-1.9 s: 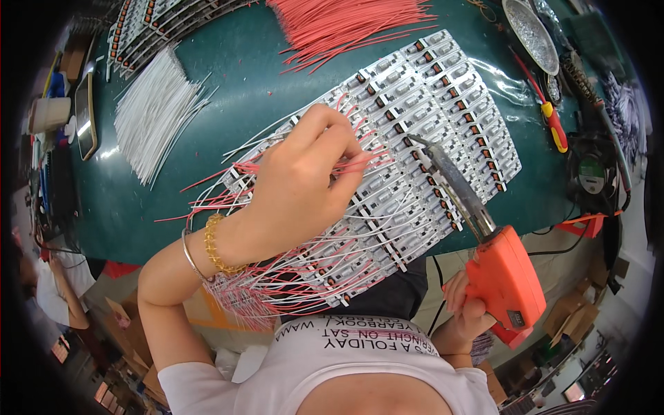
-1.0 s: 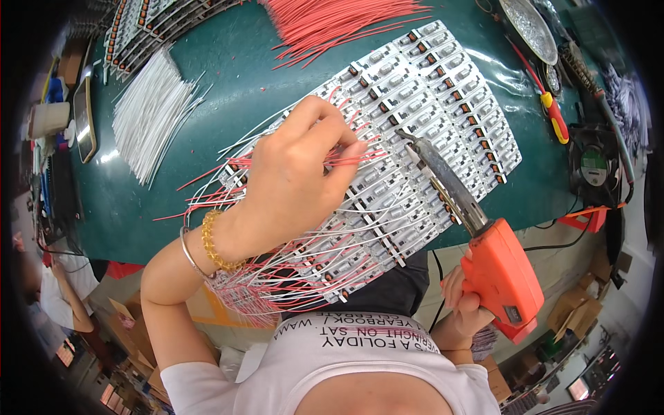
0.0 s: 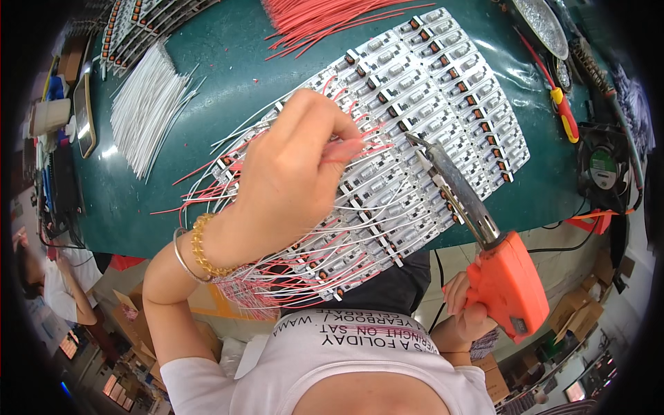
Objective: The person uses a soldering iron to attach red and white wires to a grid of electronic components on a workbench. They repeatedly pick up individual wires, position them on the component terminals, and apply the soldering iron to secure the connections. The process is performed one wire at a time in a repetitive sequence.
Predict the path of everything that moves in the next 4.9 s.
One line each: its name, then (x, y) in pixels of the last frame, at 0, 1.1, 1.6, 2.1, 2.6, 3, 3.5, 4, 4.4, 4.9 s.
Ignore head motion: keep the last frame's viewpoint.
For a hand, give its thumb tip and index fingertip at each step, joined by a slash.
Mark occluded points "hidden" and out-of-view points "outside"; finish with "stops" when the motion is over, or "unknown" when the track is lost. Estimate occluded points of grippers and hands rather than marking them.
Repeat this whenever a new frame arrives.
orange soldering gun: (505, 274) (506, 277) (508, 293) (492, 284) (499, 287) (502, 297) (494, 292) (512, 289) (525, 283) (520, 292)
small bunch of red wires: (342, 149) (379, 168) (393, 167) (383, 160) (387, 160) (402, 181) (395, 172) (390, 176) hidden hidden
left hand: (347, 146)/(344, 137) (374, 157)/(368, 149) (367, 169)/(367, 168) (375, 165)/(368, 167) (376, 163)/(369, 165) (386, 178)/(383, 183) (383, 175)/(382, 179) (383, 170)/(382, 170) outside (395, 74)/(379, 72)
right hand: (472, 313)/(482, 252) (475, 317)/(480, 256) (470, 330)/(481, 267) (453, 309)/(457, 287) (460, 325)/(481, 262) (473, 325)/(481, 273) (453, 316)/(455, 297) (483, 324)/(485, 265) (498, 314)/(499, 262) (490, 323)/(494, 268)

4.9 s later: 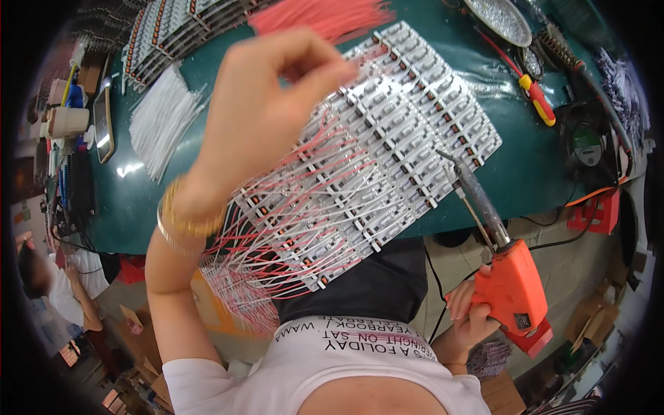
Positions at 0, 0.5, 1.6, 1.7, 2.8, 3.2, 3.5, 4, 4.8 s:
orange soldering gun: (511, 278) (493, 287) (495, 299) (495, 299) (504, 306) (494, 309) (499, 317) (502, 321) (494, 321)
small bunch of red wires: (355, 67) (368, 177) (375, 181) (376, 181) (391, 207) (388, 200) (390, 200) (397, 209) (396, 209)
left hand: (346, 78)/(335, 79) (357, 184)/(347, 188) (364, 192)/(359, 190) (364, 192)/(360, 190) (368, 207)/(364, 209) (372, 207)/(369, 214) (373, 206)/(369, 213) (376, 213)/(375, 214) (378, 214)/(378, 217)
right hand: (481, 313)/(482, 258) (460, 326)/(464, 266) (466, 337)/(458, 302) (467, 336)/(455, 312) (471, 346)/(475, 282) (460, 340)/(452, 331) (453, 345)/(454, 335) (465, 352)/(469, 303) (459, 347)/(455, 335)

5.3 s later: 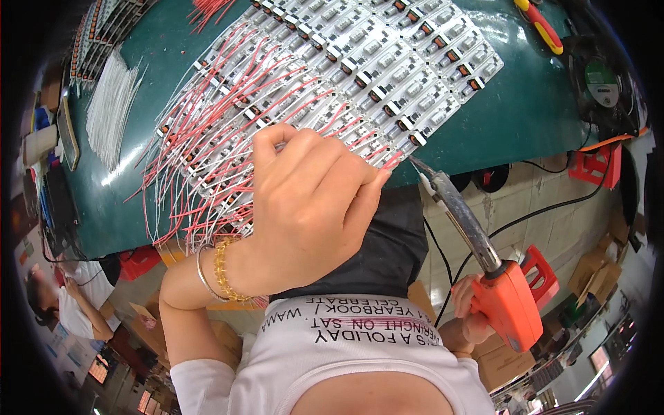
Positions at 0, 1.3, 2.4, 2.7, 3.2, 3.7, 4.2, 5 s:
orange soldering gun: (503, 296) (535, 262) (526, 252) (519, 257) (526, 256) (525, 261) (623, 125) (605, 202)
small bunch of red wires: (390, 165) (449, 109) (440, 96) (438, 95) (440, 99) (442, 105) hidden hidden
left hand: (369, 174)/(367, 182) (429, 116)/(425, 124) (424, 102)/(417, 110) (422, 102)/(415, 110) (425, 106)/(420, 114) (426, 108)/(422, 113) (371, 27)/(368, 19) outside
right hand: (468, 324)/(464, 295) (500, 304)/(505, 234) (492, 283)/(478, 253) (475, 282)/(473, 264) (493, 285)/(477, 267) (485, 292)/(480, 278) (588, 112)/(587, 96) (573, 242)/(574, 173)

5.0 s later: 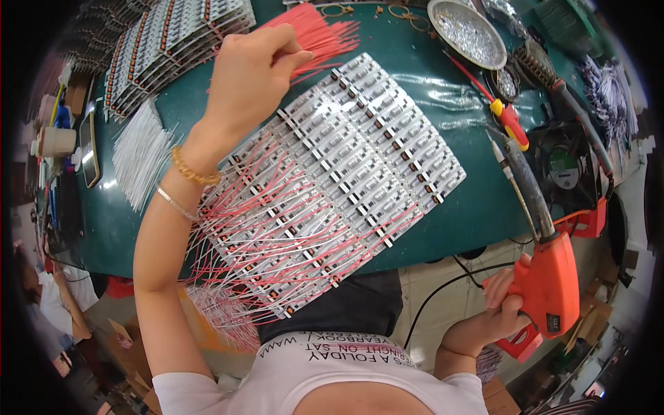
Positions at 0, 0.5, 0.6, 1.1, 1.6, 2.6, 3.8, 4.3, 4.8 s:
orange soldering gun: (548, 272) (495, 303) (494, 298) (496, 302) (491, 305) (494, 298) (491, 285) (495, 296) (498, 282)
small bunch of red wires: (309, 60) (385, 190) (385, 190) (393, 198) (392, 195) (386, 184) (378, 172) (380, 174) (376, 159)
left hand: (299, 57)/(285, 62) (373, 199)/(365, 206) (373, 198)/(365, 205) (377, 204)/(370, 212) (376, 204)/(370, 211) (372, 192)/(369, 195) (367, 182)/(360, 188) (367, 183)/(360, 190) (359, 171)/(348, 177)
right hand: (512, 306)/(524, 249) (467, 336)/(468, 280) (472, 332)/(469, 279) (465, 337)/(469, 287) (455, 335)/(455, 317) (461, 335)/(465, 279) (453, 324)/(465, 273) (444, 328)/(457, 285) (469, 311)/(473, 266)

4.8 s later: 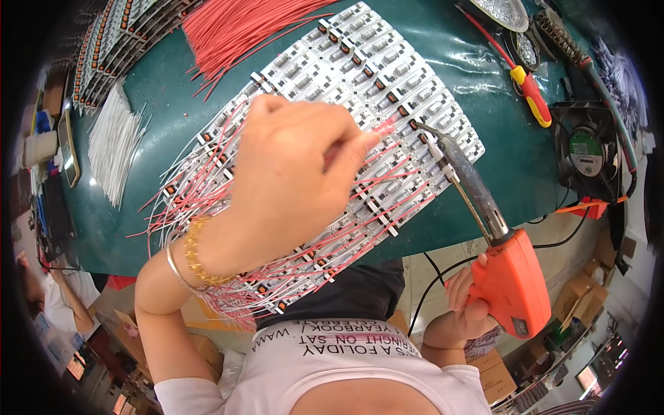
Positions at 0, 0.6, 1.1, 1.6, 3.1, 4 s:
orange soldering gun: (511, 273) (499, 267) (495, 268) (505, 271) (504, 260) (505, 247)
small bunch of red wires: (381, 129) (375, 134) (376, 133) (381, 138) (372, 113) (362, 104)
left hand: (360, 143)/(345, 150) (364, 142)/(351, 158) (364, 142)/(352, 158) (362, 149)/(354, 149) (355, 116)/(344, 128) (351, 117)/(336, 130)
right hand: (479, 304)/(484, 252) (448, 308)/(460, 264) (450, 304)/(459, 267) (457, 311)/(480, 249) (467, 301)/(475, 236) (460, 287)/(475, 231)

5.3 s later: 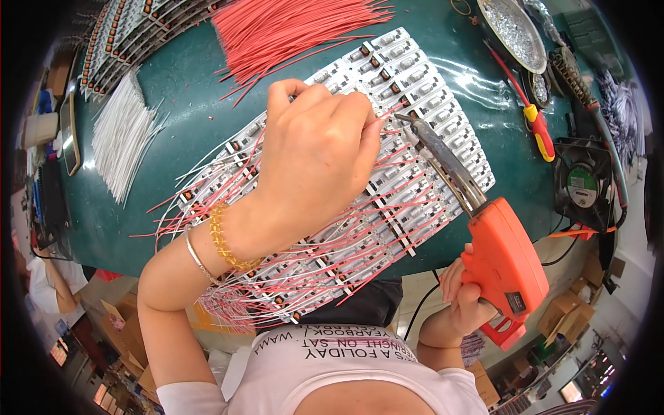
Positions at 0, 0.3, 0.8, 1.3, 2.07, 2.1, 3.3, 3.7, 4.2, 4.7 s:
orange soldering gun: (504, 249) (496, 249) (516, 253) (516, 237) (514, 238) (513, 238) (505, 249) (515, 251) (516, 230) (509, 227)
small bunch of red wires: (384, 116) (383, 117) (384, 116) (376, 110) (371, 112) (371, 112) (371, 124) hidden hidden hidden
small bunch of red wires: hidden hidden hidden hidden hidden hidden hidden hidden (343, 90) (347, 103)
left hand: (373, 123)/(362, 133) (372, 124)/(363, 132) (372, 123)/(362, 132) (363, 117)/(349, 119) (362, 120)/(348, 128) (361, 119)/(347, 128) (368, 126)/(361, 124) (327, 28)/(321, 22) (332, 93)/(318, 99) (338, 113)/(323, 120)
right hand: (463, 288)/(475, 242) (462, 292)/(472, 245) (478, 294)/(490, 236) (484, 280)/(490, 227) (475, 279)/(484, 228) (476, 279)/(485, 227) (463, 287)/(478, 240) (471, 290)/(482, 239) (484, 276)/(487, 219) (470, 275)/(473, 225)

